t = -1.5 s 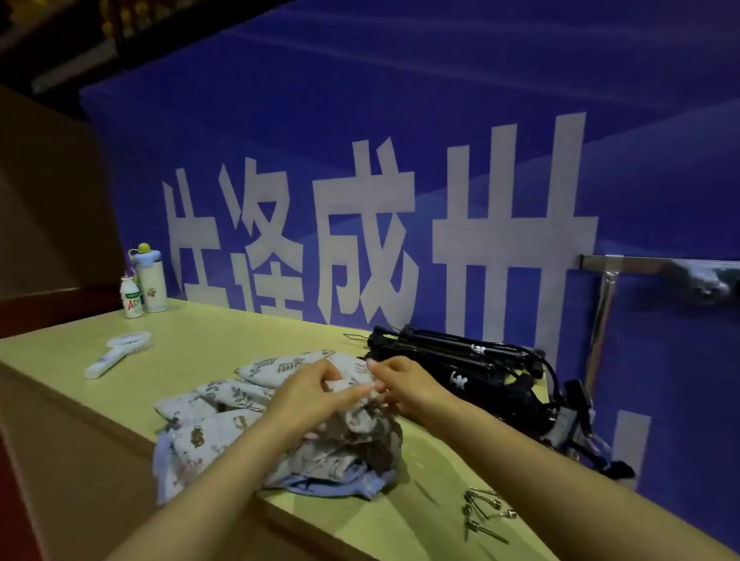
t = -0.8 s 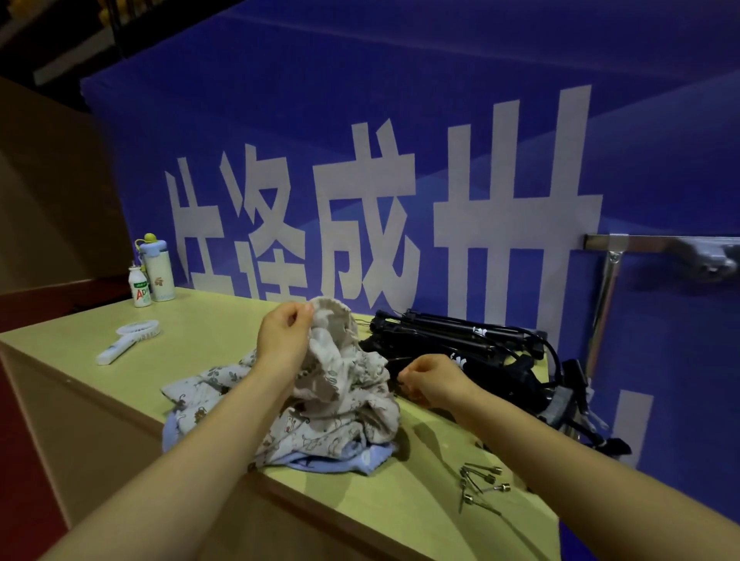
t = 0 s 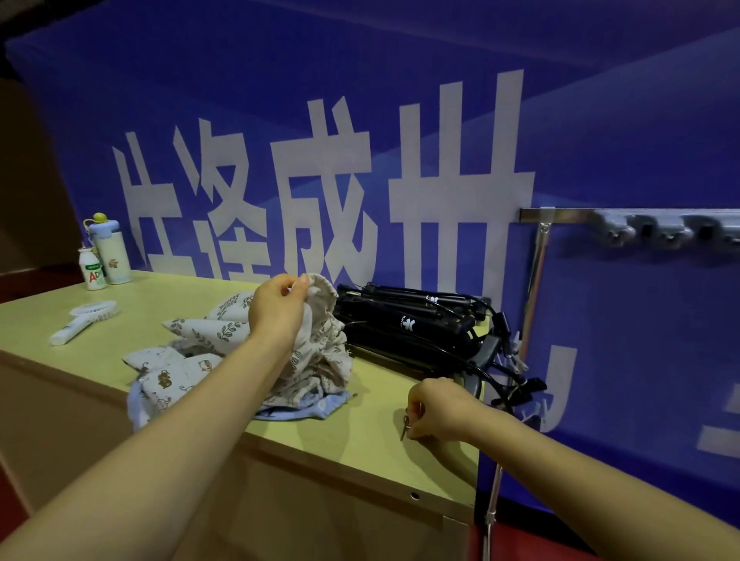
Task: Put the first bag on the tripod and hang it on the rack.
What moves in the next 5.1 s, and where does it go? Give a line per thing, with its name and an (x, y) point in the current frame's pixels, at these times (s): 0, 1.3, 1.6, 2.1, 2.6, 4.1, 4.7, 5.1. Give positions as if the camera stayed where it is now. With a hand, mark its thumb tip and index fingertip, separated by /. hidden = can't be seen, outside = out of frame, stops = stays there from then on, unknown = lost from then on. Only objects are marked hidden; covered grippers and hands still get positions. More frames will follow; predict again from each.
white leaf-print drawstring bag: (249, 320) (8, 282) (204, 462) (328, 501) (322, 469) (326, 435) (199, 488) (232, 497)
black tripod-like hand pump: (405, 347) (405, 347) (405, 347) (405, 347) (405, 347) (376, 323) (336, 357) (305, 369)
small metal inflation needle: (406, 427) (25, 367) hidden hidden hidden hidden hidden hidden
left hand: (302, 271)/(312, 287) outside (178, 273)/(181, 320) (300, 339)/(303, 362) (307, 324)/(307, 345) (285, 334)/(282, 348) (188, 328)/(179, 355) (269, 330)/(267, 355)
right hand: (406, 425)/(408, 416) outside (260, 386)/(273, 400) (312, 387)/(313, 398) (317, 393)/(317, 400) (372, 331)/(384, 315) (356, 358)/(338, 324) (311, 369)/(299, 371)

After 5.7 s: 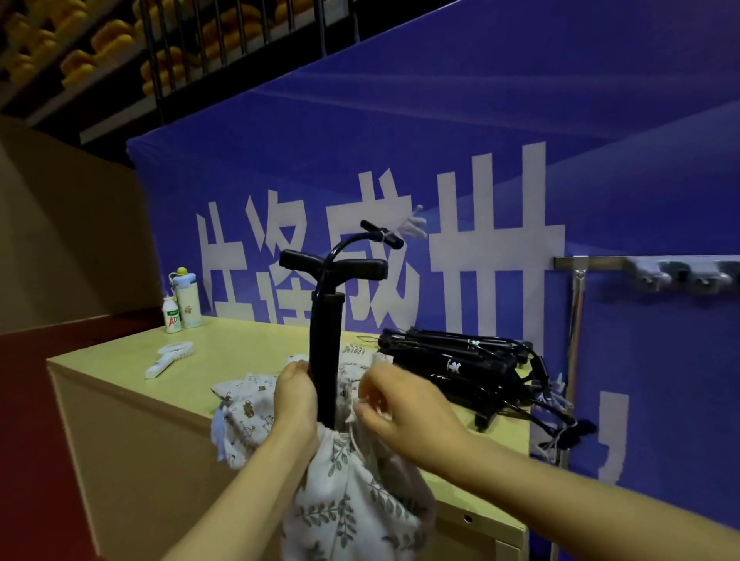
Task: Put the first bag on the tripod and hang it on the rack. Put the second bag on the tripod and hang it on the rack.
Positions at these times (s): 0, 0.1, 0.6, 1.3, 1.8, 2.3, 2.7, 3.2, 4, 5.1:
white leaf-print drawstring bag: (353, 497) (351, 504) (412, 526) (548, 524) outside outside (739, 407) (663, 382) (651, 409) (606, 417)
black tripod-like hand pump: (326, 359) (326, 359) (362, 402) (497, 387) (678, 426) outside (737, 348) (662, 333) (659, 363) (597, 368)
left hand: (310, 371)/(318, 378) (308, 372)/(318, 378) (353, 384)/(369, 381) (477, 359)/(505, 374) (595, 351)/(590, 383) (689, 356)/(710, 368) (672, 320)/(677, 332) (605, 315)/(612, 327) (611, 360)/(612, 361) (435, 410)/(429, 419)
right hand: (356, 405)/(363, 397) (335, 432)/(359, 416) (400, 354)/(393, 382) (536, 325)/(526, 342) outside outside (711, 294)/(712, 296) (639, 264)/(649, 269) (657, 292)/(653, 304) (463, 431)/(460, 426)

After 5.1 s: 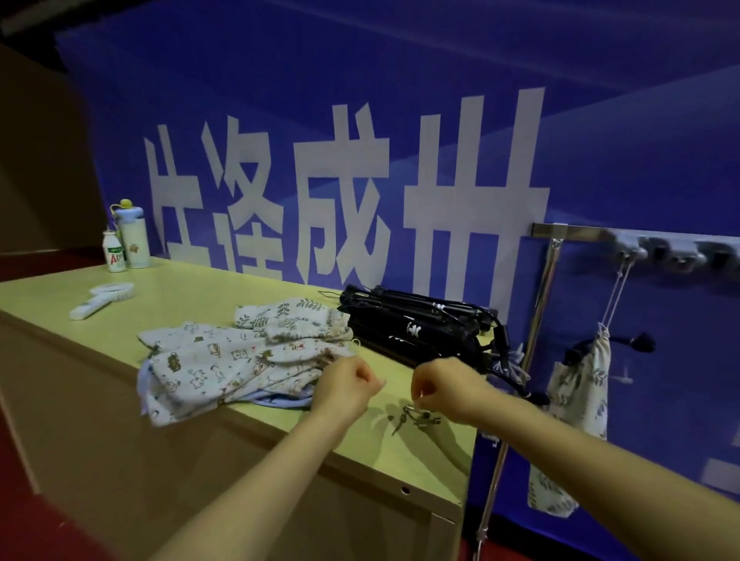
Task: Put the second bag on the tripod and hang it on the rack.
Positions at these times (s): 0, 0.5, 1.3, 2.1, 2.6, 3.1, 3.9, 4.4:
white animal-print drawstring bag: (225, 370) (225, 370) (218, 364) (255, 297) (189, 324) (195, 457) (285, 420) (309, 390)
small metal inflation needle: hidden hidden (338, 366) (278, 197) (118, 173) (198, 309) hidden hidden
left hand: (385, 375)/(377, 384) (398, 418)/(386, 419) (323, 339)/(318, 340) (212, 250)/(217, 259) (137, 226)/(137, 241) (158, 294)/(182, 328) (284, 290)/(260, 312) (310, 290)/(294, 308)
right hand: (412, 399)/(411, 393) (392, 409)/(385, 400) (340, 369)/(340, 373) (275, 208)/(264, 215) (120, 187)/(113, 199) (203, 319)/(207, 337) (348, 308)/(354, 311) (408, 326)/(412, 313)

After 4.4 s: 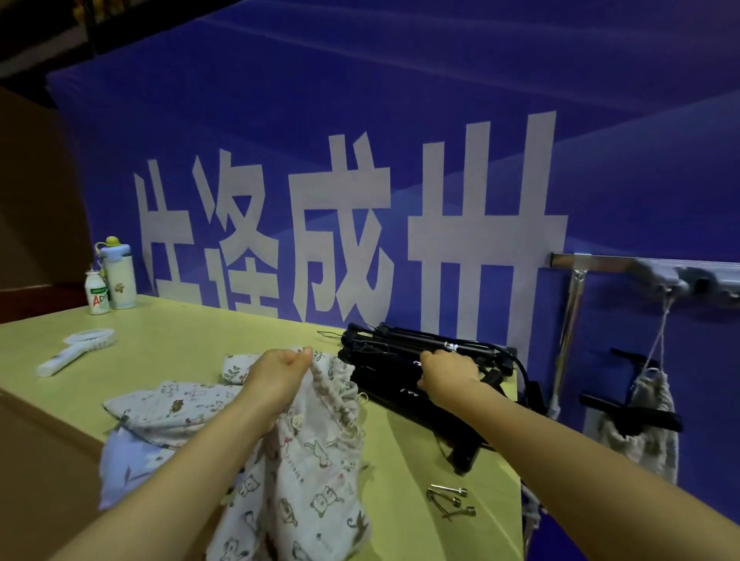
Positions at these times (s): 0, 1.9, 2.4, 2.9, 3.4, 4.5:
white animal-print drawstring bag: (310, 474) (198, 526) (223, 520) (250, 513) outside outside
black tripod-like hand pump: (416, 405) (346, 399) (292, 369) (226, 332) (256, 387) outside
left hand: (309, 345)/(290, 370) (238, 323)/(213, 369) unknown
right hand: (424, 378)/(427, 362) (370, 392)/(339, 366) unknown

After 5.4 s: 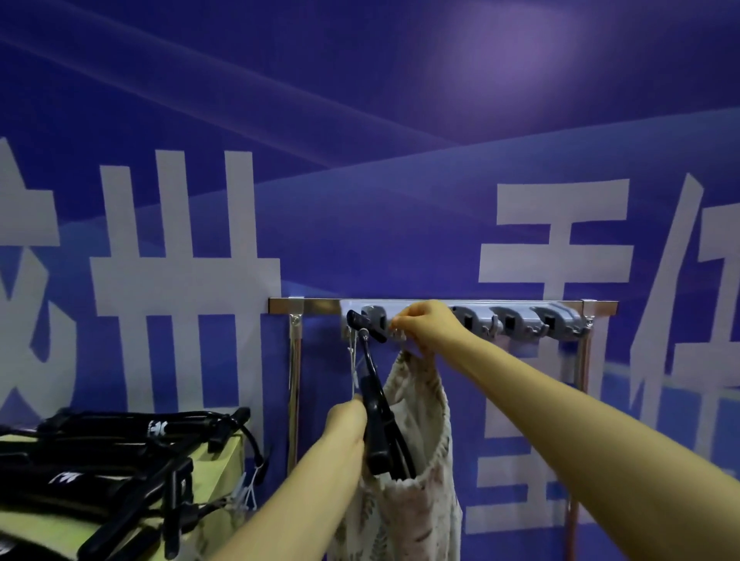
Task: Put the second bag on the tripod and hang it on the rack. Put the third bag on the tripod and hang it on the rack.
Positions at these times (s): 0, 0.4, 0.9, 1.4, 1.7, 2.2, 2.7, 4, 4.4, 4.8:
white animal-print drawstring bag: (416, 492) (404, 475) (404, 475) (371, 487) stops
black tripod-like hand pump: (382, 434) (382, 428) (381, 443) (384, 495) stops
left hand: (358, 394)/(374, 406) (359, 392)/(378, 399) (358, 404)/(375, 415) (305, 407)/(319, 421) (138, 440)/(157, 459) outside outside outside outside unknown
right hand: (396, 322)/(393, 331) (391, 315)/(391, 324) (412, 338)/(408, 346) (347, 349)/(346, 356) (213, 394)/(218, 410) outside outside outside outside unknown

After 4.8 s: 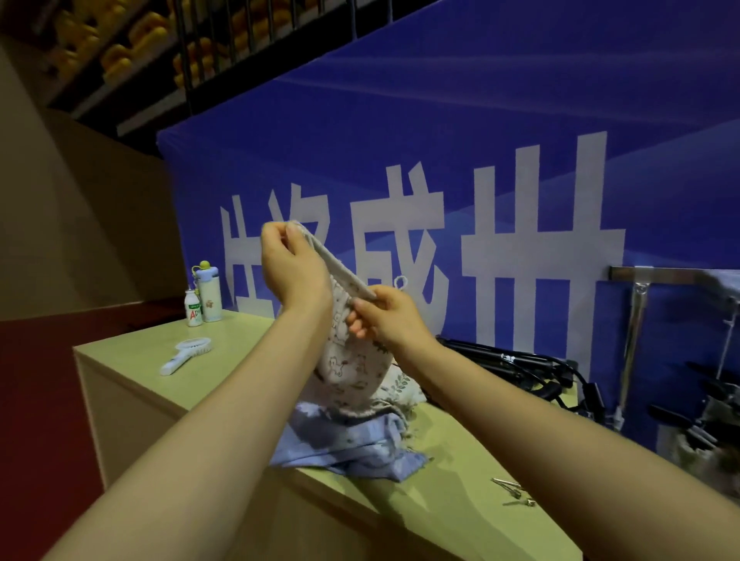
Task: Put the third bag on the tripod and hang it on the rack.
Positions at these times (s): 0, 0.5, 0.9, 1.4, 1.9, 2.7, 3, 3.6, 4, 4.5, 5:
white animal-print drawstring bag: (350, 347) (290, 505) (381, 505) (292, 525) (327, 511) (371, 473) (375, 470) (362, 475) (322, 488) (320, 468) (286, 474)
black tripod-like hand pump: (497, 376) (497, 376) (497, 376) (497, 376) (497, 376) (470, 404) (467, 403) (467, 378) (465, 365) (458, 314) (410, 349)
left hand: (283, 222)/(297, 229) (259, 341)/(247, 356) (363, 412)/(345, 378) (293, 344)/(278, 384) (321, 347)/(302, 388) (370, 344)/(361, 374) (376, 355)/(366, 378) (346, 355)/(338, 384) (290, 355)/(285, 390) (292, 346)/(287, 377) (250, 339)/(248, 373)
right hand: (356, 302)/(347, 305) (352, 384)/(352, 394) (364, 383)/(364, 394) (370, 456)/(369, 425) (333, 407)/(343, 399) (471, 404)/(483, 390) (475, 412)/(486, 403) (476, 391)/(493, 386) (475, 374)/(494, 369) (471, 331)/(486, 327) (447, 377)/(449, 346)

